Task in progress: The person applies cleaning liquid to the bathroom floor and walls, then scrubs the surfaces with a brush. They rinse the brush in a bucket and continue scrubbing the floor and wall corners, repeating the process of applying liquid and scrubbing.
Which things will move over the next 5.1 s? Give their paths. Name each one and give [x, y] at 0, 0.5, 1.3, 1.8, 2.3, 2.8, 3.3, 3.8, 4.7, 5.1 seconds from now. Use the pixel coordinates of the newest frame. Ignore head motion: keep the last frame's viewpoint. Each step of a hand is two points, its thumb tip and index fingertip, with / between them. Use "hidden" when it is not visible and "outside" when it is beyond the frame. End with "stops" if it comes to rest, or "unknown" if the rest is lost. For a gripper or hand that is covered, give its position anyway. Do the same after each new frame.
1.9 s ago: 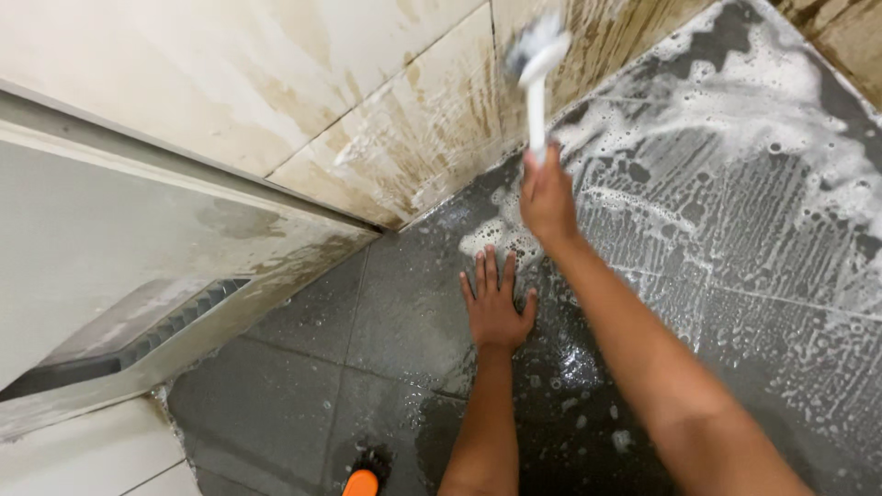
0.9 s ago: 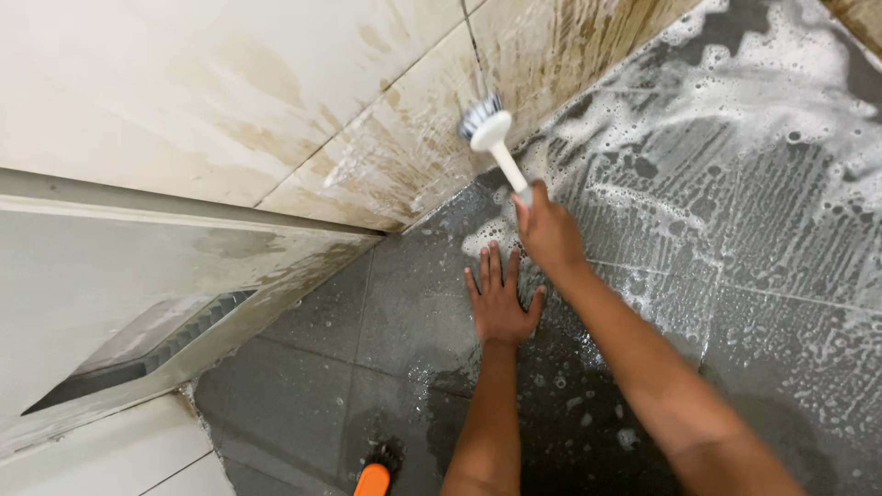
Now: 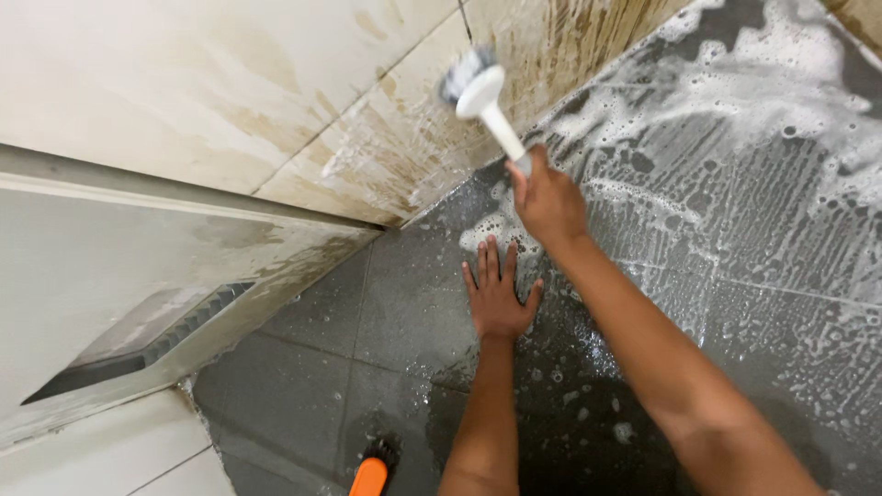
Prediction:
white long-handled scrub brush: [504, 134] [500, 147] [524, 138] [532, 155] [542, 120] [557, 132] [567, 124] [562, 149] [569, 142] [680, 29]
left hand: [539, 283]/[511, 244] [535, 283]/[508, 244] [537, 280]/[513, 238] [540, 281]/[516, 238] [543, 280]/[519, 236] [545, 281]/[523, 237] [549, 279]/[526, 235] [552, 282]/[530, 237] [554, 283]/[530, 240] [548, 286]/[524, 244]
right hand: [513, 171]/[528, 165] [508, 181]/[523, 178] [527, 171]/[544, 168] [533, 192]/[543, 190] [536, 161]/[547, 160] [551, 172]/[561, 174] [561, 169]/[565, 170] [562, 185]/[573, 189] [565, 182]/[572, 187] [642, 101]/[629, 103]

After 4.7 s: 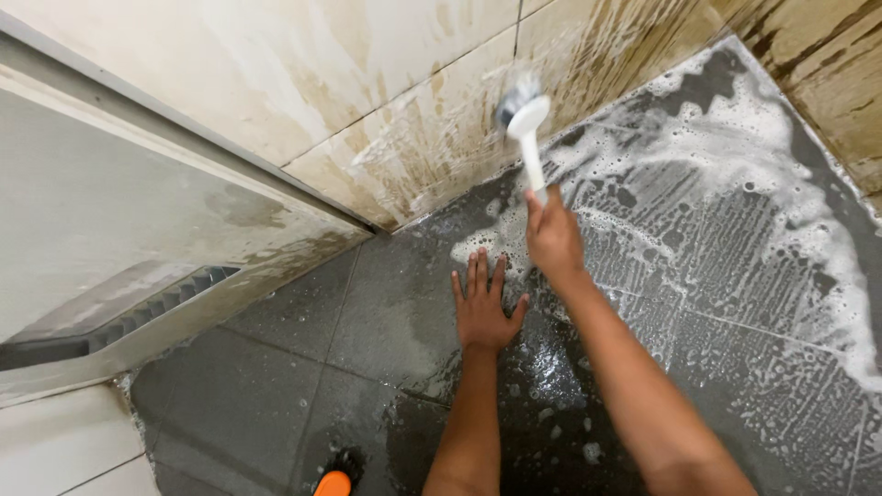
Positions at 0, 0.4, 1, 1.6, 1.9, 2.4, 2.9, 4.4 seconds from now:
white long-handled scrub brush: [532, 163] [616, 67] [564, 110] [567, 133] [644, 201] [624, 123] [609, 135] [589, 170]
left hand: [526, 297]/[501, 257] [520, 300]/[495, 260] [509, 301]/[483, 263] [503, 301]/[476, 265] [502, 296]/[474, 262] [502, 302]/[472, 268] stops
right hand: [531, 197]/[537, 204] [591, 125]/[580, 128] [560, 152]/[553, 160] [562, 164]/[564, 172] [647, 231]/[649, 232] [635, 147]/[631, 151] [618, 160]/[621, 157] [598, 191]/[606, 195]

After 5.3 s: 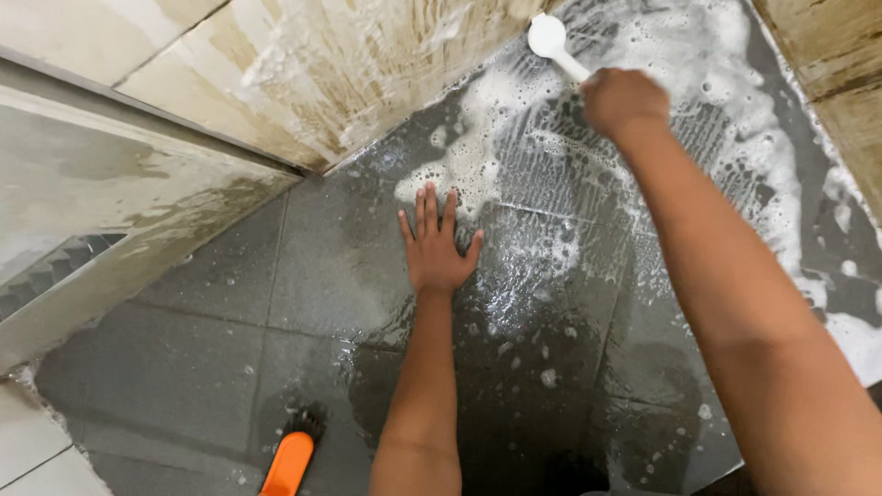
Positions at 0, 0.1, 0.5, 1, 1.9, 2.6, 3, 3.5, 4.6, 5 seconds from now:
white long-handled scrub brush: [573, 68] [545, 96] [644, 76] [592, 177] outside outside outside outside outside outside
left hand: [479, 233]/[451, 192] [479, 233]/[452, 191] [473, 234]/[446, 193] [462, 245]/[435, 200] outside/[802, 477] unknown
right hand: [588, 89]/[600, 100] [558, 113]/[568, 123] [647, 94]/[658, 113] [599, 203]/[608, 208] outside outside outside outside outside outside

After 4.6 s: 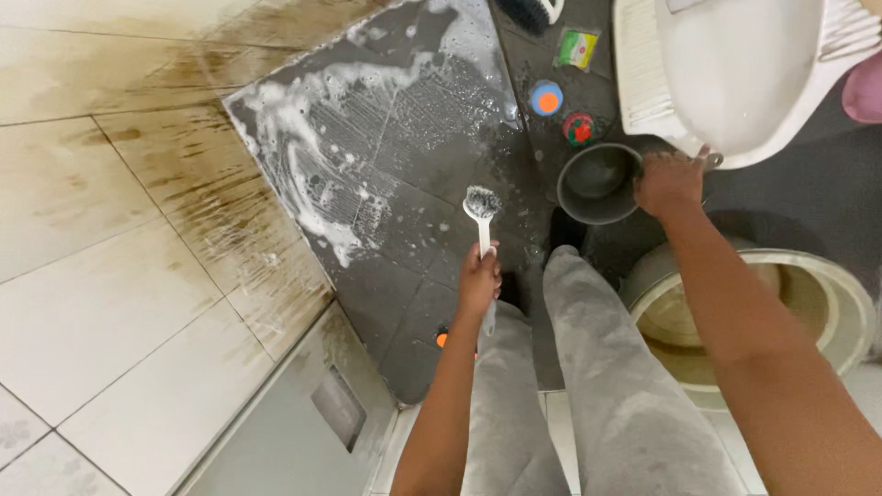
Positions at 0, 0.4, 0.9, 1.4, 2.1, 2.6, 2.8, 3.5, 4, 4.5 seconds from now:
white long-handled scrub brush: [484, 248] [524, 264] [586, 298] [634, 304] [665, 338] [501, 447] [397, 460] outside outside outside
dark grey water dipper: [602, 183] [649, 224] [738, 336] [700, 304] [745, 318] [805, 451] [744, 472] outside outside [352, 285]
left hand: [492, 248]/[498, 245] [533, 276]/[534, 267] [588, 308]/[586, 308] [638, 315]/[625, 306] [665, 359]/[657, 363] [505, 485]/[516, 464] outside/[422, 477] outside outside outside
right hand: [641, 179]/[652, 164] [657, 253]/[653, 263] [702, 360]/[710, 362] [675, 313]/[672, 323] [721, 380]/[717, 392] outside outside outside outside [387, 245]/[394, 267]

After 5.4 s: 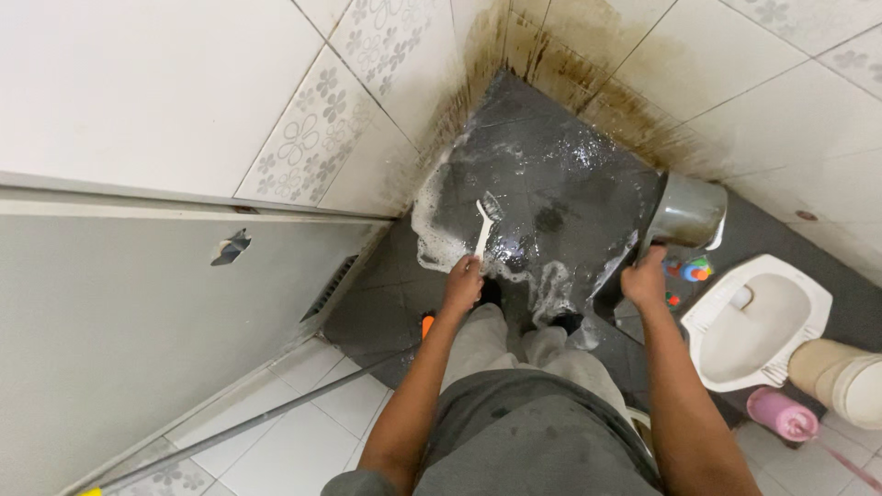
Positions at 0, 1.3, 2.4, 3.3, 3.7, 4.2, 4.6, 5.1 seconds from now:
white long-handled scrub brush: [481, 245] [591, 438] outside [577, 433] [678, 464] [732, 415] [714, 349] [691, 323]
dark grey water dipper: [688, 212] outside [598, 463] stops
blue cleaner bottle with orange cap: [693, 271] [693, 271] [693, 271] [693, 271] [693, 271] [693, 271] [693, 271] [648, 294]
left hand: [477, 260]/[483, 265] [576, 447]/[572, 456] outside [533, 441]/[536, 433] [543, 376]/[543, 376] [643, 341]/[636, 339] [692, 321]/[687, 316] [673, 304]/[680, 289]
right hand: [634, 262]/[652, 245] outside outside [576, 425]/[568, 420] [669, 451]/[668, 445] [723, 412]/[712, 425] [708, 353]/[714, 358] [680, 332]/[691, 334]

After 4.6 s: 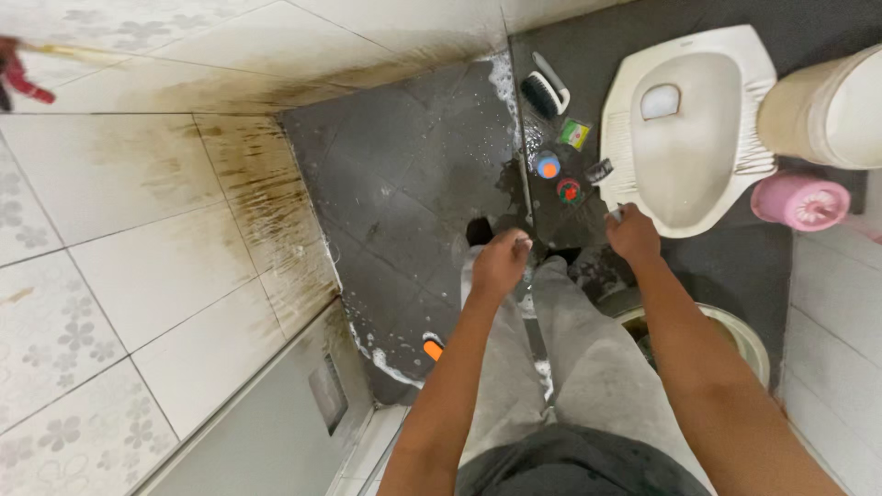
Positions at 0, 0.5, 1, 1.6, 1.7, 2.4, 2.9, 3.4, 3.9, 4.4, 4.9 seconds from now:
white long-handled scrub brush: [612, 204] [586, 180] [572, 178] [569, 185] stops
blue cleaner bottle with orange cap: [547, 165] [533, 179] [536, 182] [506, 267] [479, 284] [420, 390] [347, 451] outside outside outside outside
left hand: [528, 242]/[523, 238] [541, 192]/[532, 173] [528, 189]/[527, 181] [457, 254]/[453, 259] [418, 282]/[420, 290] [356, 492]/[354, 485] outside outside outside outside outside
right hand: [608, 215]/[623, 210] [583, 199]/[597, 189] [569, 199]/[583, 174] [494, 290]/[495, 268] [466, 317]/[467, 289] outside outside outside outside outside outside

